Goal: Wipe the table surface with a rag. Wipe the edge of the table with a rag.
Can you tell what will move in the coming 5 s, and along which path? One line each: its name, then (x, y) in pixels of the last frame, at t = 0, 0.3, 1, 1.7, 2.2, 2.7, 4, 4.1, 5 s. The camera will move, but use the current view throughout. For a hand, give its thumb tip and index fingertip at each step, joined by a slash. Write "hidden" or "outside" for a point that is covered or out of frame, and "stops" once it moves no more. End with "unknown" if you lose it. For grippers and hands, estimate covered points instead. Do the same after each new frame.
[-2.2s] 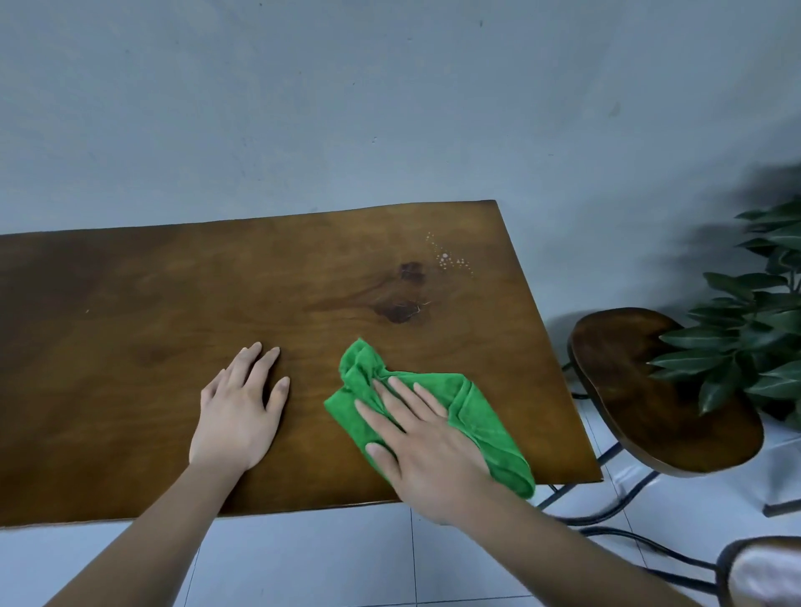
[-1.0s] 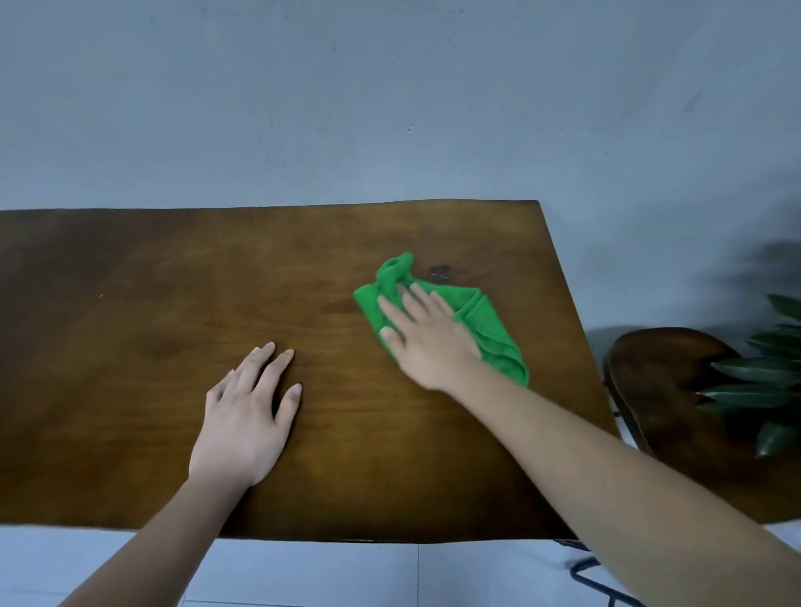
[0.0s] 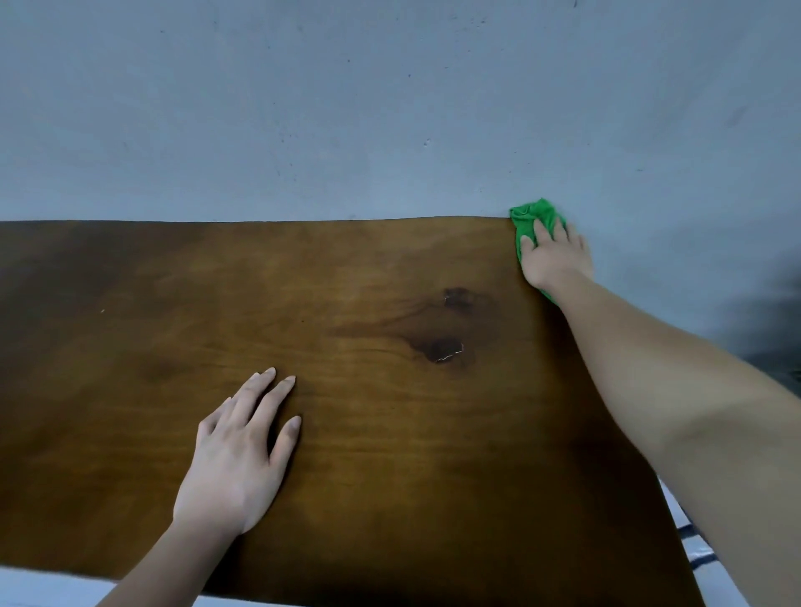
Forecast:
green rag: (541, 238) (518, 281) (443, 414) (569, 355) (608, 336) (557, 279) (566, 281) (564, 280) (603, 390)
left hand: (294, 414)/(288, 374) (295, 413)/(288, 372) (292, 415)/(288, 374) (427, 377)/(415, 337) (540, 321)/(523, 294) (536, 322)/(523, 295) (534, 321)/(523, 294) (535, 320)/(523, 294) (576, 375)/(564, 338)
right hand: (527, 237)/(540, 220) (450, 269)/(460, 246) (379, 416)/(381, 370) (545, 360)/(544, 324) (590, 344)/(628, 306) (561, 277)/(574, 270) (566, 281)/(570, 270) (564, 280)/(566, 271) (605, 384)/(595, 377)

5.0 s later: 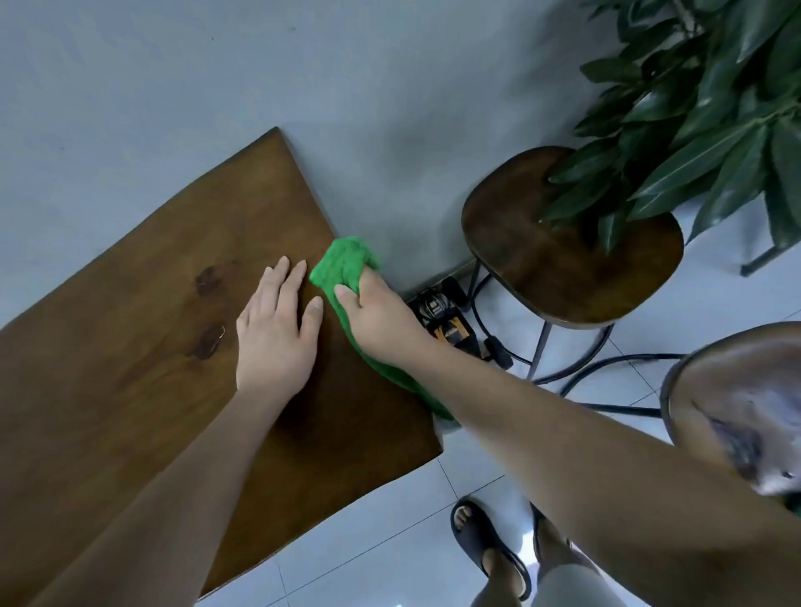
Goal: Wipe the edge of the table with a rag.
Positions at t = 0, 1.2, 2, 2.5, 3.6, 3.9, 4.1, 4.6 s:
green rag: (353, 288) (371, 324) (436, 453) (355, 502) (398, 471) (413, 470) (338, 507) outside
left hand: (312, 296)/(296, 264) (323, 317)/(313, 276) (318, 476)/(337, 416) (279, 510)/(311, 463) (281, 509)/(314, 463) (277, 512)/(312, 459) (245, 537)/(281, 479) outside/(95, 594)
right hand: (342, 286)/(348, 278) (365, 335)/(374, 310) (408, 460)/(432, 429) (316, 505)/(372, 477) (360, 460)/(383, 451) (369, 463)/(416, 441) (291, 508)/(339, 483) outside

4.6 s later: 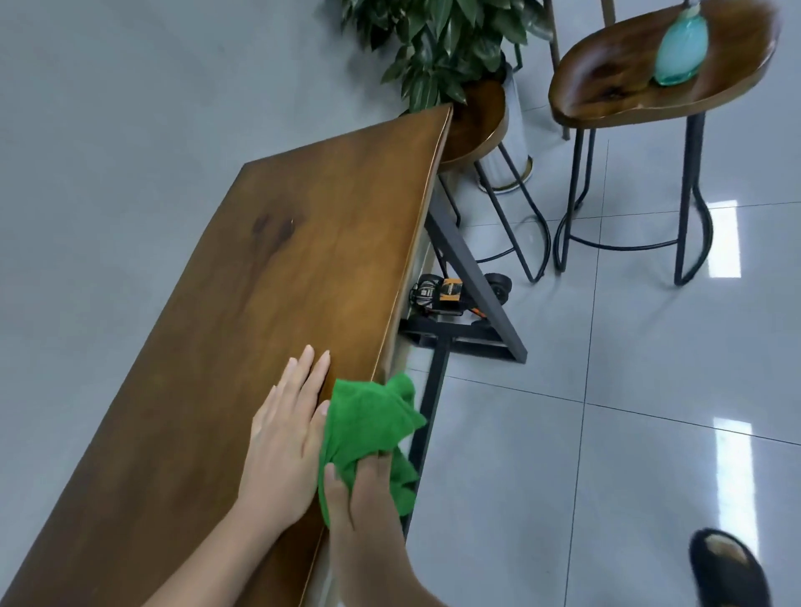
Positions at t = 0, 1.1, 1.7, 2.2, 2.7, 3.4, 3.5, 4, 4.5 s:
green rag: (369, 436) hidden (417, 235) (356, 466) outside (323, 566) outside outside (305, 600)

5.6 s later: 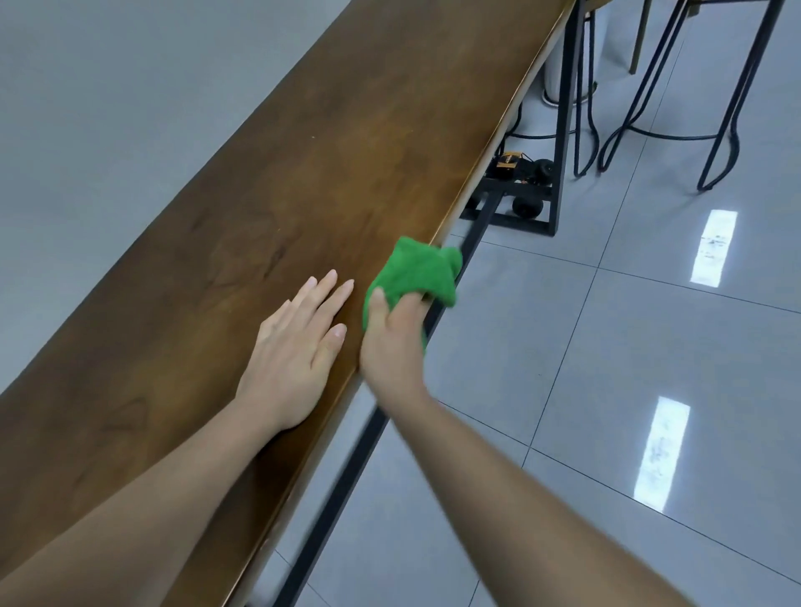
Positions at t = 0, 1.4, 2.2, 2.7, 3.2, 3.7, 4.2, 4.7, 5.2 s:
green rag: (413, 278) (476, 177) (313, 447) outside (358, 375) (304, 464) (362, 354) outside outside
left hand: (336, 321)/(349, 280) (337, 316)/(347, 279) (201, 533)/(223, 468) outside/(171, 539) outside/(171, 535) outside/(173, 534) outside/(170, 536) outside outside
right hand: (379, 291)/(401, 274) (448, 178)/(466, 178) (275, 473)/(310, 432) outside (320, 389)/(357, 367) (263, 477)/(308, 441) (333, 365)/(371, 347) outside outside

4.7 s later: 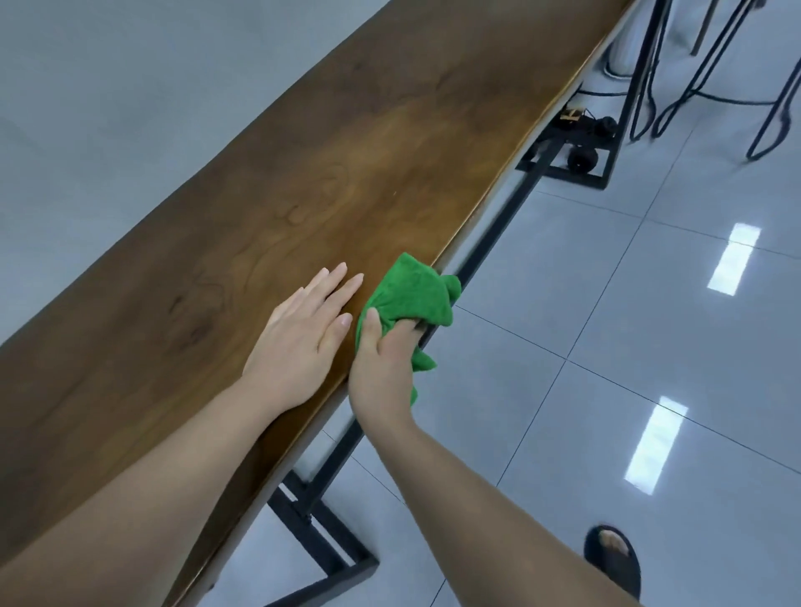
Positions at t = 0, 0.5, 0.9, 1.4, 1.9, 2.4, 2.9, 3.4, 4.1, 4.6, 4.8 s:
green rag: (408, 303) (359, 358) (448, 251) (346, 376) (444, 254) (343, 379) (205, 518) (196, 521) outside outside outside
left hand: (345, 310)/(358, 274) (280, 374)/(300, 334) (281, 371)/(299, 332) (280, 372)/(298, 333) (276, 371)/(290, 331) (147, 509)/(147, 458) outside outside outside outside outside
right hand: (377, 308)/(410, 294) (323, 366)/(366, 344) (422, 252)/(455, 248) (314, 375)/(347, 356) (418, 248)/(457, 239) (321, 446)/(321, 421) (200, 562)/(145, 562) (197, 575)/(162, 543) outside outside outside

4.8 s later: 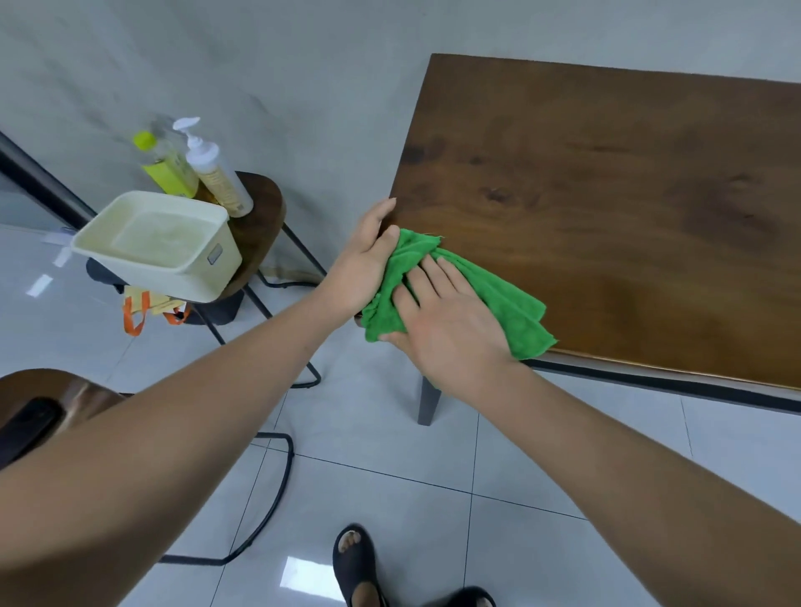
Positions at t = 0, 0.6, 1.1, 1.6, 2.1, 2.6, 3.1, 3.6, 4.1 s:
green rag: (451, 298) (410, 289) (401, 290) (408, 281) (414, 228) (412, 223) (405, 259) (430, 138) (447, 92)
left hand: (395, 228)/(397, 204) (328, 264)/(344, 249) (369, 248)/(360, 224) (389, 265)/(366, 228) (404, 189)/(389, 170) (404, 192)/(389, 166) (398, 219)/(379, 188) (427, 106)/(412, 95) (436, 63)/(423, 52)
right hand: (385, 328)/(410, 284) (343, 292)/(366, 256) (398, 241)/(389, 219) (423, 186)/(428, 159) (436, 178)/(451, 154) (448, 172)/(469, 143) (448, 151)/(478, 126) stops

